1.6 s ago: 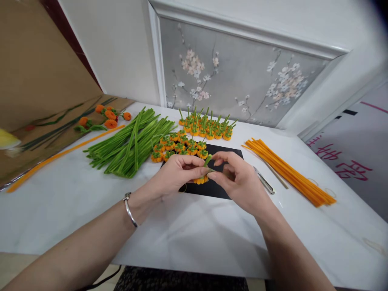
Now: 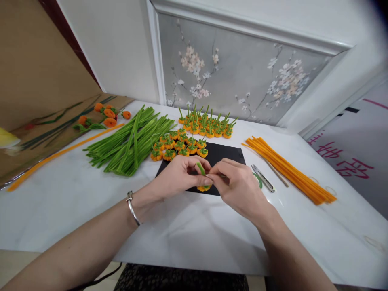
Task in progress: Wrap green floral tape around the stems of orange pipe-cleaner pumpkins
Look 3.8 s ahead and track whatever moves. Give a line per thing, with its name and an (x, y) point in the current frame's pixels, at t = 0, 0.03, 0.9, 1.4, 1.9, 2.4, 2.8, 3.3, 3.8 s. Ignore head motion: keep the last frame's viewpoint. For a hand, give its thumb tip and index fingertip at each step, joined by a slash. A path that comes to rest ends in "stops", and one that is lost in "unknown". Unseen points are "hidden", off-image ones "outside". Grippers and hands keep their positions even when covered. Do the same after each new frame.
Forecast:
strip of green floral tape: hidden hidden (211, 174) (210, 174) (211, 182) (220, 188) (231, 199) (235, 200) hidden
left hand: (215, 182)/(203, 182) (214, 182)/(202, 182) (211, 174)/(206, 181) (209, 173)/(206, 179) (211, 184)/(209, 187) (212, 178)/(213, 178) (213, 177)/(208, 179) (211, 178)/(205, 183) (209, 176)/(204, 185)
right hand: (212, 174)/(211, 181) (212, 174)/(211, 181) (217, 174)/(219, 182) (217, 174)/(219, 181) (212, 172)/(207, 179) (213, 168)/(212, 174) (207, 177)/(210, 178) (212, 178)/(212, 177) (212, 175)/(210, 173)

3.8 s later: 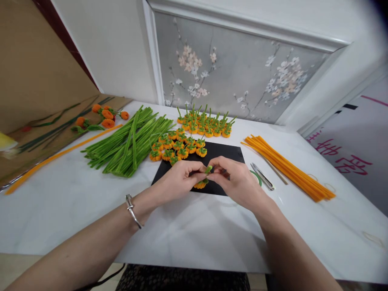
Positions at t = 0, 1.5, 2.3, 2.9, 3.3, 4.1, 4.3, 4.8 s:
orange pipe-cleaner pumpkin with green stem: (201, 184) (200, 185) (199, 190) (202, 188) (200, 185) (202, 191) (201, 189) (201, 188)
strip of green floral tape: hidden hidden (211, 182) (210, 179) hidden hidden hidden (233, 174)
left hand: (209, 175)/(204, 184) (214, 177)/(208, 180) (211, 182)/(206, 187) (208, 178)/(206, 185) (209, 174)/(202, 181) (214, 183)/(205, 184) (212, 182)/(207, 185) (213, 180)/(207, 169)
right hand: (211, 175)/(209, 172) (208, 173)/(207, 172) (211, 173)/(210, 180) (210, 171)/(213, 179) (207, 175)/(207, 171) (209, 174)/(213, 179) (210, 175)/(212, 180) (214, 172)/(207, 167)

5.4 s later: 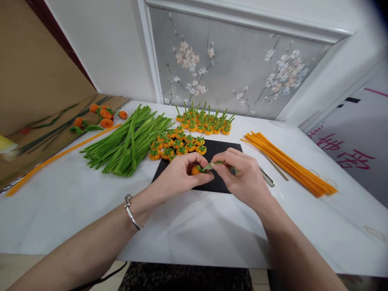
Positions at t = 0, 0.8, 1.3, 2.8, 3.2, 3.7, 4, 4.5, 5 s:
orange pipe-cleaner pumpkin with green stem: (198, 170) (202, 183) (202, 182) (201, 184) (202, 184) (202, 184) (205, 182) (196, 182) (201, 173)
strip of green floral tape: (210, 167) (208, 169) (233, 172) (230, 172) (232, 172) (232, 172) (234, 170) (228, 170) hidden
left hand: (215, 176)/(209, 170) (213, 175)/(206, 180) (210, 171)/(206, 179) (212, 176)/(210, 167) (210, 174)/(212, 152) (209, 173)/(211, 150) (211, 165)/(212, 158) (209, 171)/(203, 176) (212, 161)/(205, 168)
right hand: (217, 163)/(211, 168) (215, 165)/(207, 170) (215, 166)/(211, 171) (214, 168)/(206, 160) (214, 169)/(205, 155) (212, 168)/(205, 168) (218, 165)/(211, 169) (211, 165)/(203, 163) (212, 157)/(204, 150)

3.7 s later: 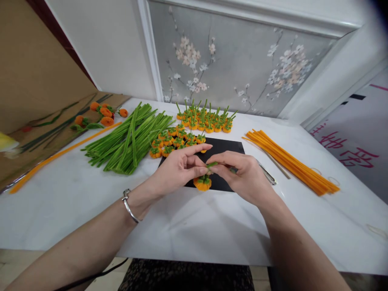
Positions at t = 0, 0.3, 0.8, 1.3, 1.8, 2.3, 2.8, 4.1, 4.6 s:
orange pipe-cleaner pumpkin with green stem: (202, 182) (206, 179) (197, 180) (202, 170) (211, 164) (211, 167) (205, 166) (206, 171) (208, 168)
strip of green floral tape: (233, 170) (236, 168) (229, 168) hidden hidden hidden hidden (233, 182) (234, 180)
left hand: (210, 171)/(212, 147) (212, 163)/(213, 155) (210, 169)/(204, 174) (213, 159)/(206, 166) (217, 151)/(214, 159) (218, 152)/(215, 163) (216, 156)/(211, 161) (220, 162)/(211, 170) (218, 157)/(217, 155)
right hand: (213, 166)/(206, 166) (219, 163)/(212, 167) (212, 163)/(204, 161) (213, 155)/(205, 148) (220, 150)/(212, 141) (219, 154)/(212, 149) (215, 154)/(211, 147) (213, 159)/(210, 153) (216, 156)/(216, 156)

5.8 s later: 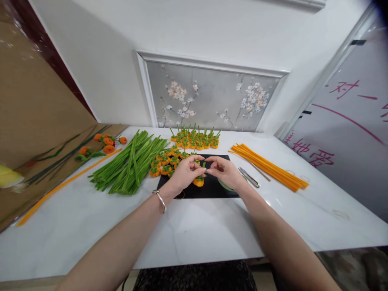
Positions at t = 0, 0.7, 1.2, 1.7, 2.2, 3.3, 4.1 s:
strip of green floral tape: (224, 186) (207, 169) (233, 191) (208, 170) hidden hidden (208, 175)
left hand: (207, 169)/(204, 161) (206, 170)/(208, 160) (209, 169)/(209, 160) (209, 176)/(209, 165) (208, 173)/(209, 162) (207, 176)/(207, 169) (208, 177)/(204, 176)
right hand: (208, 171)/(206, 162) (208, 168)/(204, 163) (207, 170)/(207, 170) (208, 170)/(206, 170) (208, 171)/(205, 167) (207, 170)/(206, 175) (212, 172)/(204, 161)

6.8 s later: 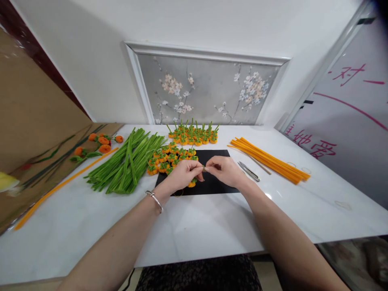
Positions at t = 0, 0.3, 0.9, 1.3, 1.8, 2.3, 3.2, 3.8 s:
left hand: (204, 168)/(203, 179) (203, 167)/(201, 178) (203, 159)/(205, 173) (207, 169)/(202, 172) (206, 167)/(199, 167) (205, 165)/(202, 170) (204, 159)/(205, 175) (209, 169)/(204, 174)
right hand: (208, 168)/(208, 171) (207, 168)/(207, 170) (209, 164)/(208, 169) (207, 165)/(206, 166) (208, 163)/(209, 162) (208, 164)/(206, 159) stops

